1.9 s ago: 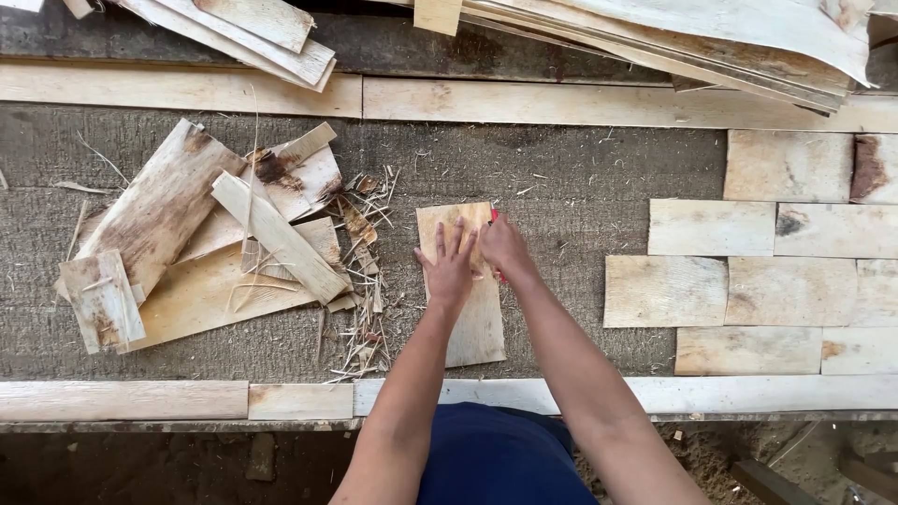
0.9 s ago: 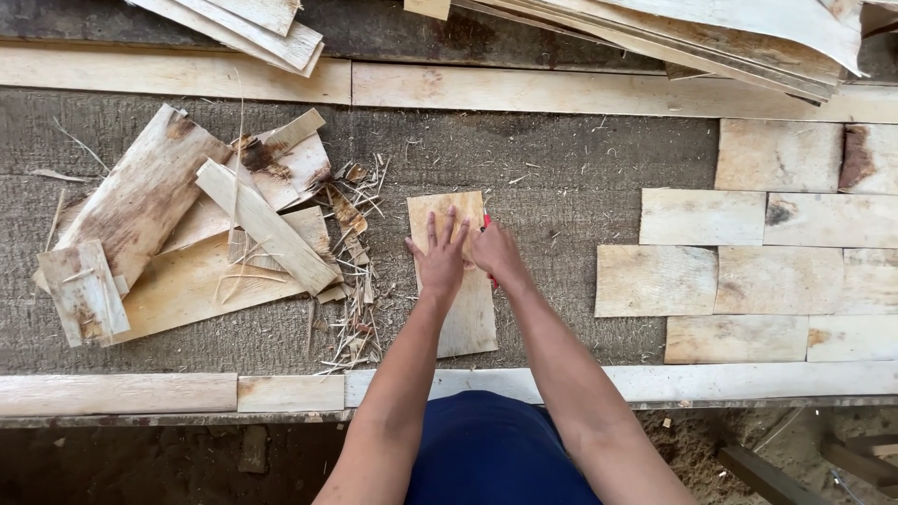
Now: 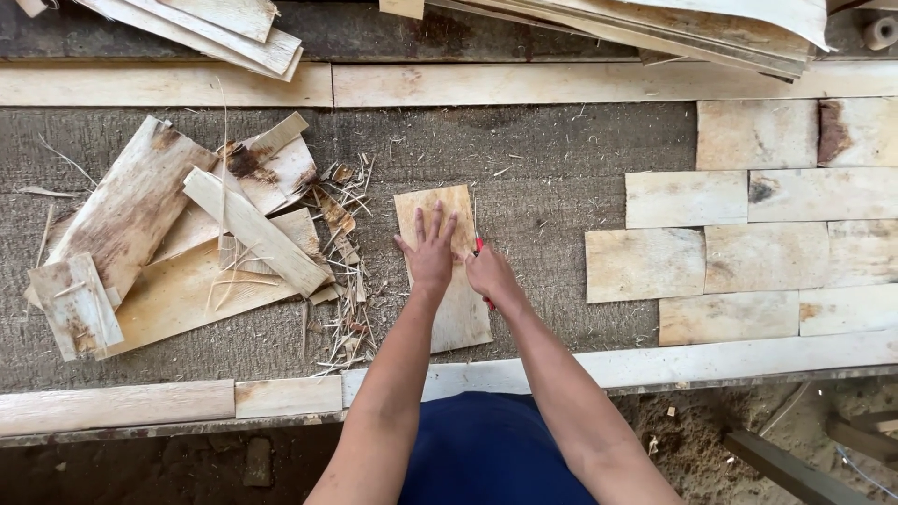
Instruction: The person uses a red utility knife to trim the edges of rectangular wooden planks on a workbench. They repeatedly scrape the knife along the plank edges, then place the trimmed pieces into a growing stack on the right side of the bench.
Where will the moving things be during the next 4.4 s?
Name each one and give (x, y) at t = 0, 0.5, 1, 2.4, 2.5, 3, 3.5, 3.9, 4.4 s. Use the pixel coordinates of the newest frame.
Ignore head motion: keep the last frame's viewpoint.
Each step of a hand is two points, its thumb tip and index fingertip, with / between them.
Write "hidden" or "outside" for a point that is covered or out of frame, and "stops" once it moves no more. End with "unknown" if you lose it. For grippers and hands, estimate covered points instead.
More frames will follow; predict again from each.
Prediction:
rectangular wood veneer plank: (443, 268) (444, 268) (445, 267) (442, 268) (443, 268) (441, 270) (442, 266) (453, 285) (457, 281)
red utility knife: (483, 261) (484, 276) (485, 282) (501, 342) (512, 347) (496, 300) (512, 301) (523, 292) (536, 295)
left hand: (457, 260)/(455, 217) (461, 259)/(456, 214) (462, 259)/(455, 214) (460, 258)/(455, 214) (461, 259)/(456, 214) (438, 282)/(407, 266) (404, 256)/(405, 253) (409, 270)/(411, 265) (413, 270)/(415, 261)
right hand: (467, 261)/(476, 267) (469, 278)/(478, 284) (474, 285)/(485, 287) (488, 335)/(493, 343) (489, 336)/(495, 346) (474, 311)/(488, 312) (489, 292)/(496, 298) (496, 286)/(502, 287) (513, 281)/(520, 286)

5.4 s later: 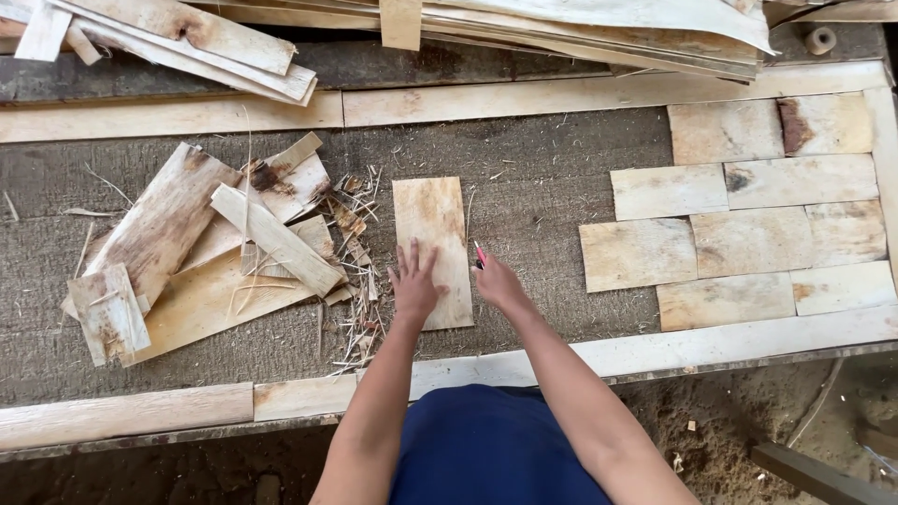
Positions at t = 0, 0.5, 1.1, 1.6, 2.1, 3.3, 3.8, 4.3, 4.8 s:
rectangular wood veneer plank: (432, 252) (433, 251) (432, 251) (433, 251) (436, 255) (445, 240) stops
red utility knife: (481, 260) (473, 257) (475, 284) (489, 309) (488, 296) (503, 262) (487, 257) (487, 260) (489, 268)
left hand: (450, 291)/(437, 249) (449, 288)/(437, 247) (447, 288)/(437, 247) (452, 286)/(435, 250) (432, 281)/(423, 261) (470, 299)/(468, 260) stops
right hand: (467, 275)/(480, 276) (464, 267)/(474, 270) (465, 299)/(476, 297) (470, 309)/(480, 321) (464, 316)/(480, 314) (491, 266)/(496, 272) (469, 266)/(480, 271) (474, 273)/(482, 281) (479, 283)/(489, 284)

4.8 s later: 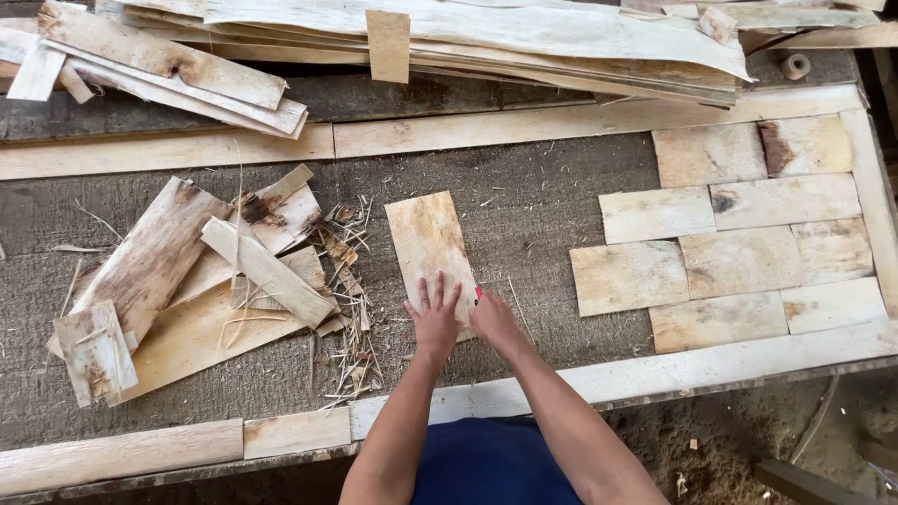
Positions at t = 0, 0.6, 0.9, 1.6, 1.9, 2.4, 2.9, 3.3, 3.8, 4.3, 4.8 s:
red utility knife: (480, 296) (485, 318) (490, 333) (492, 322) (489, 319) (488, 328) (489, 339) (494, 353) (525, 370) (498, 332) (494, 341)
left hand: (463, 327)/(460, 286) (461, 328)/(460, 288) (463, 327)/(461, 287) (463, 336)/(464, 299) (465, 337)/(464, 299) (464, 336)/(464, 298) (464, 335)/(464, 299) (467, 335)/(465, 299) (470, 343)/(462, 306) (423, 342)/(424, 317) (404, 335)/(411, 313)
right hand: (470, 312)/(481, 312) (473, 331)/(485, 333) (482, 346)/(492, 346) (479, 329)/(486, 336) (481, 323)/(487, 327) (475, 344)/(485, 346) (480, 353)/(488, 356) (488, 363)/(495, 366) (507, 368)/(511, 376) (484, 345)/(490, 337) (475, 340)/(480, 340)

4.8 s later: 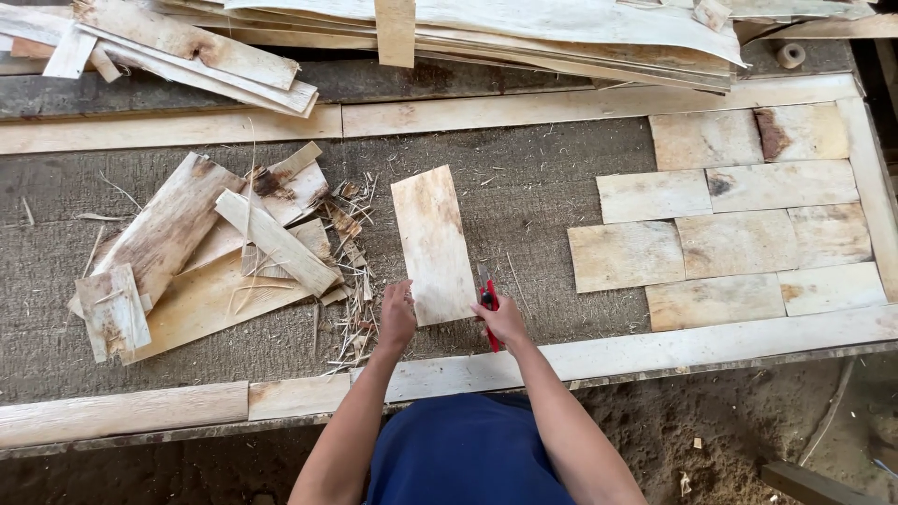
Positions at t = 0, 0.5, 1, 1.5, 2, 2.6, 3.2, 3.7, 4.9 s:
rectangular wood veneer plank: (435, 247) (433, 213) (434, 259) (435, 275) (434, 262) stops
red utility knife: (491, 309) (515, 254) (495, 292) (490, 301) (500, 278) (462, 215) (453, 214) (461, 240) (487, 295)
left hand: (404, 302)/(412, 282) (400, 216)/(396, 222) (415, 242)/(384, 216) (435, 271)/(430, 273) (441, 268)/(436, 243) (454, 276)/(446, 243) stops
right hand: (472, 308)/(477, 308) (495, 253)/(492, 253) (469, 299)/(480, 293) (469, 303)/(477, 300) (482, 283)/(485, 284) (452, 225)/(464, 232) (445, 229)/(456, 231) (450, 261)/(461, 263) (476, 297)/(480, 309)

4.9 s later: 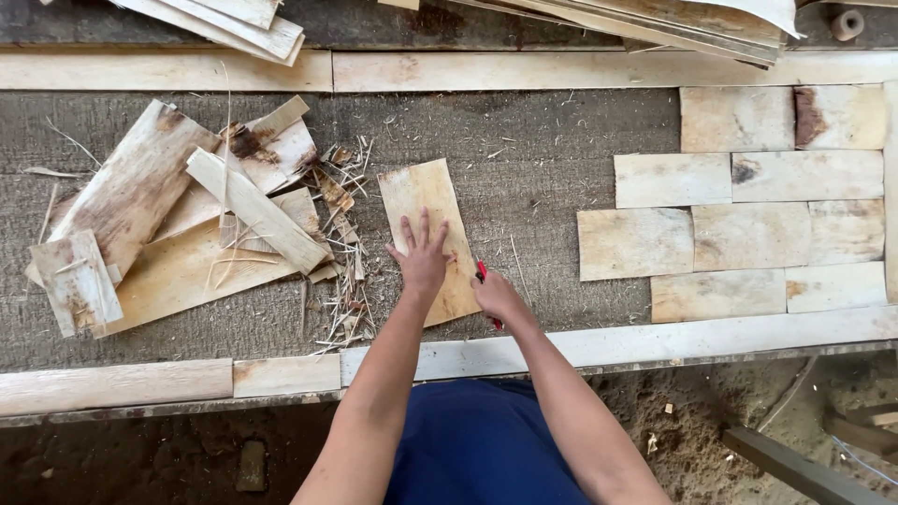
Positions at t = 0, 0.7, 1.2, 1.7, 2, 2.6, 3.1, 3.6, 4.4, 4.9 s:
rectangular wood veneer plank: (431, 243) (425, 220) stops
red utility knife: (485, 282) (493, 266) (473, 209) (457, 209) (459, 223) (465, 244) (468, 256) (470, 274) (476, 304) (482, 269)
right hand: (474, 285)/(477, 296) (476, 277)/(485, 277) (456, 221)/(469, 221) (445, 226)/(457, 227) (440, 238)/(457, 239) (451, 261)/(468, 255) (448, 275)/(465, 273) (461, 286)/(473, 283) (464, 318)/(477, 314) (462, 280)/(476, 282)

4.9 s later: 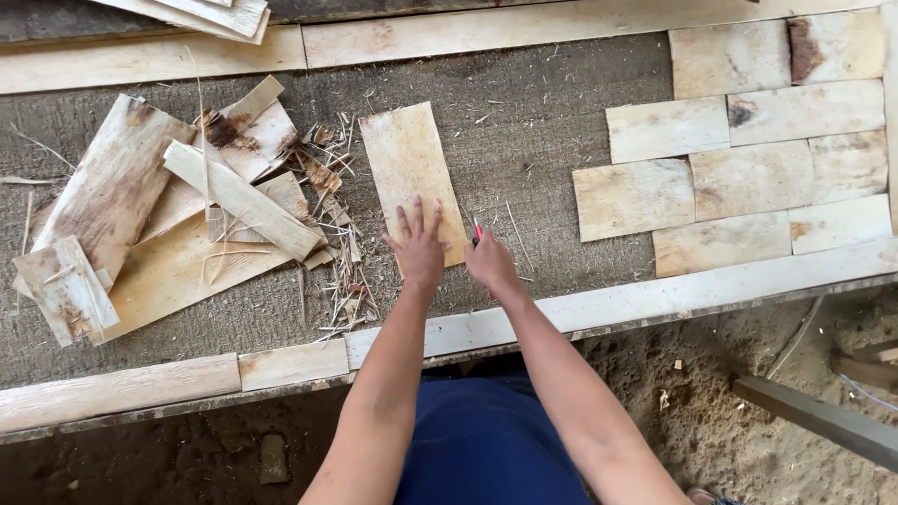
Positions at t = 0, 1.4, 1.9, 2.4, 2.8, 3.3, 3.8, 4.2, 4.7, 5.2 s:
rectangular wood veneer plank: (415, 187) (415, 187) (419, 192) (517, 173) (512, 183) (612, 146) (608, 101) (613, 69) (607, 63) (602, 68)
red utility knife: (478, 236) (474, 270) (524, 295) (610, 254) (636, 247) (716, 158) (713, 96) (699, 63) (701, 69) (693, 86)
left hand: (448, 245)/(439, 207) (450, 244)/(435, 209) (402, 217)/(394, 206) (478, 195)/(490, 186) (536, 164)/(555, 156) (538, 165)/(515, 152) (556, 149)/(519, 122) (575, 108)/(535, 85) (564, 107)/(533, 85) (547, 116)/(528, 96)
right hand: (459, 248)/(474, 250) (464, 281)/(475, 282) (510, 290)/(509, 298) (591, 241)/(586, 240) (616, 238)/(609, 242) (695, 156)/(696, 151) (691, 96)/(694, 87) (682, 68)/(682, 58) (685, 69)/(685, 61) (681, 89)/(679, 84)

